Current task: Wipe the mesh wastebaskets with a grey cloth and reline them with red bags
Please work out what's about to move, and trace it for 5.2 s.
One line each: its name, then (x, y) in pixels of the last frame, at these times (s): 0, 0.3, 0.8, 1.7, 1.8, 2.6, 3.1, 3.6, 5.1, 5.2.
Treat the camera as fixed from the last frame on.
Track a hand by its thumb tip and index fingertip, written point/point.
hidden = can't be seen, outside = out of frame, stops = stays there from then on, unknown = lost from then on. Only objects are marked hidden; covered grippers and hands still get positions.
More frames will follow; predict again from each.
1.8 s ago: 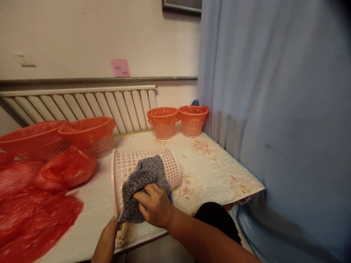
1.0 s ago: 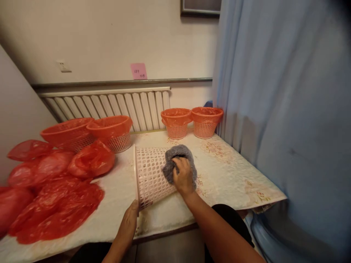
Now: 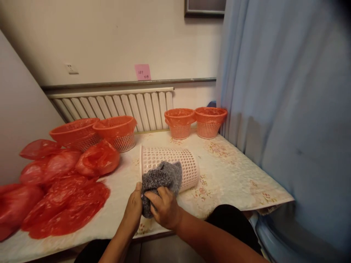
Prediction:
pale pink mesh wastebasket: (167, 169) (162, 174) (167, 169) (166, 169) (165, 175) (164, 174) (164, 175) (162, 172) hidden (159, 175)
grey cloth: (161, 183) (182, 174) (158, 186) (161, 186) (172, 185) (173, 182) (189, 177) (175, 180) (163, 189) (176, 182)
left hand: (143, 180)/(151, 197) (140, 175)/(152, 184) (141, 167)/(151, 176) (148, 181)/(154, 186) (146, 179)/(151, 186) (143, 171)/(152, 177) (147, 194)/(155, 198) (145, 183)/(154, 189) unknown
right hand: (154, 199)/(146, 191) (185, 168)/(180, 159) (154, 200)/(147, 194) (159, 199)/(152, 191) (173, 184)/(165, 176) (174, 182)/(168, 175) (194, 166)/(192, 157) (177, 180)/(171, 173) (164, 195)/(157, 189) (180, 178)/(174, 168)

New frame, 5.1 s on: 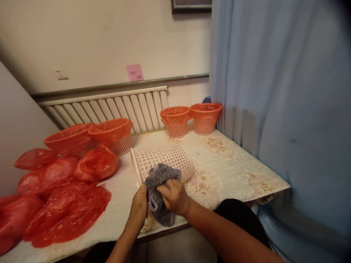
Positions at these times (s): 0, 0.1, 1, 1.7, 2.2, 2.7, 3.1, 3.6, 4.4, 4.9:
pale pink mesh wastebasket: hidden (157, 174) (157, 172) (157, 175) (162, 168) (157, 170) (158, 168) (156, 184) (153, 180) (153, 184)
grey cloth: (162, 188) (174, 180) (182, 176) (176, 180) (157, 192) (183, 175) (157, 193) (188, 176) (179, 181) (184, 178)
right hand: (163, 194)/(156, 189) (178, 176)/(171, 167) (190, 165)/(188, 157) (183, 173)/(176, 163) (157, 203)/(152, 199) (191, 164)/(190, 157) (158, 203)/(152, 198) (192, 163)/(186, 154) (186, 172)/(180, 161) (188, 163)/(185, 155)

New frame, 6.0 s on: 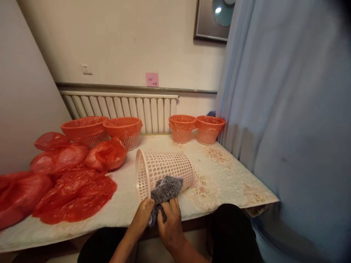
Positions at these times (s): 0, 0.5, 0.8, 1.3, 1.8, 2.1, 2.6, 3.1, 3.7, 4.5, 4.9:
pale pink mesh wastebasket: (164, 173) (173, 176) (167, 180) (163, 179) (163, 176) (162, 175) (165, 171) (165, 173) (167, 175) (166, 177) (163, 177)
grey cloth: (166, 194) (170, 188) (190, 190) (189, 176) (166, 163) (163, 161) (160, 180) (192, 181) (159, 169) (177, 183) (193, 181)
left hand: (154, 195)/(159, 199) (155, 187)/(163, 191) (159, 188)/(164, 199) (158, 183)/(165, 193) (152, 181)/(158, 187) (149, 197)/(155, 198) (146, 188)/(152, 189) (149, 189)/(156, 190) (147, 186)/(154, 187) (146, 191)/(152, 198) (147, 190)/(155, 194)
right hand: (163, 210)/(157, 207) (167, 201)/(160, 193) (197, 187)/(191, 178) (191, 173)/(186, 166) (165, 166)/(157, 161) (163, 162)/(156, 157) (158, 192)/(150, 187) (200, 176)/(198, 166) (159, 179)/(151, 173) (181, 185)/(173, 177) (199, 175)/(197, 166)

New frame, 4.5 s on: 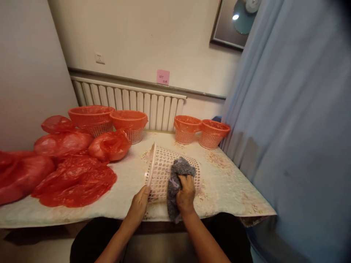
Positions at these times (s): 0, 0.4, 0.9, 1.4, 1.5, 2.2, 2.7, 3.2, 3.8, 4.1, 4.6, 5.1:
pale pink mesh wastebasket: (170, 175) (168, 174) (172, 173) (171, 171) (172, 169) (164, 175) (168, 177) (170, 173) (165, 167) (163, 161) (159, 153) (153, 152)
grey cloth: (180, 182) (196, 183) (164, 170) (164, 173) (166, 184) (184, 169) (166, 165) (163, 184) (192, 176) (189, 178) (185, 172) (183, 162)
left hand: (150, 186)/(154, 194) (151, 185)/(157, 190) (150, 179)/(157, 178) (151, 183)/(156, 184) (152, 181)/(157, 186) (156, 185)/(160, 193) (148, 188)/(157, 187) (146, 185)/(154, 186) (151, 182)/(155, 187) (152, 190)/(153, 189) (147, 174)/(150, 175) (142, 167)/(145, 171)
right hand: (184, 184)/(177, 176) (203, 177)/(201, 168) (164, 179)/(157, 173) (163, 186)/(157, 180) (169, 191)/(163, 185) (185, 168)/(180, 161) (167, 170)/(160, 163) (158, 199)/(152, 195) (196, 175)/(194, 167) (192, 174)/(191, 169) (189, 165)/(188, 160) (183, 152)/(184, 148)

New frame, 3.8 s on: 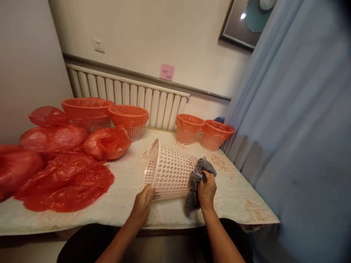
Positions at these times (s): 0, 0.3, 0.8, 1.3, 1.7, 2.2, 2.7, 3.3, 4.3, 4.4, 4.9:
pale pink mesh wastebasket: (169, 171) (166, 163) (161, 154) (155, 153) (152, 156) (152, 156) (151, 157) (153, 156) (154, 158) (154, 158) (155, 154)
grey cloth: (198, 181) (193, 183) (189, 175) (186, 165) (160, 147) (154, 141) (155, 143) (176, 158) (152, 147) (150, 150) (154, 147)
left hand: (154, 188)/(158, 194) (154, 195)/(155, 193) (148, 176)/(151, 178) (142, 169)/(145, 173) (141, 169)/(144, 173) (140, 169)/(143, 173) stops
right hand: (203, 180)/(200, 171) (197, 178)/(195, 172) (193, 168)/(192, 163) (188, 154)/(188, 150) (159, 141)/(157, 137) (146, 145)/(145, 138) (148, 142)/(150, 132) (174, 160)/(176, 153) (143, 156)/(137, 151) (140, 163)/(134, 160) (147, 155)/(142, 150)

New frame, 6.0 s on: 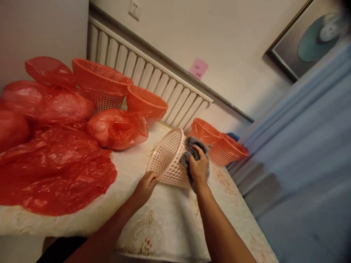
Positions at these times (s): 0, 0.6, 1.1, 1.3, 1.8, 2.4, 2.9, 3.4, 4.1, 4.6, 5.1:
pale pink mesh wastebasket: (173, 159) (178, 160) (175, 158) (175, 159) (174, 160) (173, 163) (175, 165) (180, 163) (174, 163) (175, 160) (173, 160)
grey cloth: (195, 156) (179, 178) (195, 179) (201, 186) (193, 169) (191, 157) (182, 153) (171, 169) (203, 184) (194, 170) (201, 177)
right hand: (193, 156)/(192, 146) (167, 189)/(166, 181) (199, 178)/(201, 169) (209, 176)/(212, 170) (192, 172)/(192, 161) (192, 157)/(192, 146) (176, 160)/(170, 148) (157, 186)/(148, 180) (208, 179)/(210, 171) (190, 173)/(190, 161) (204, 169)/(206, 161)

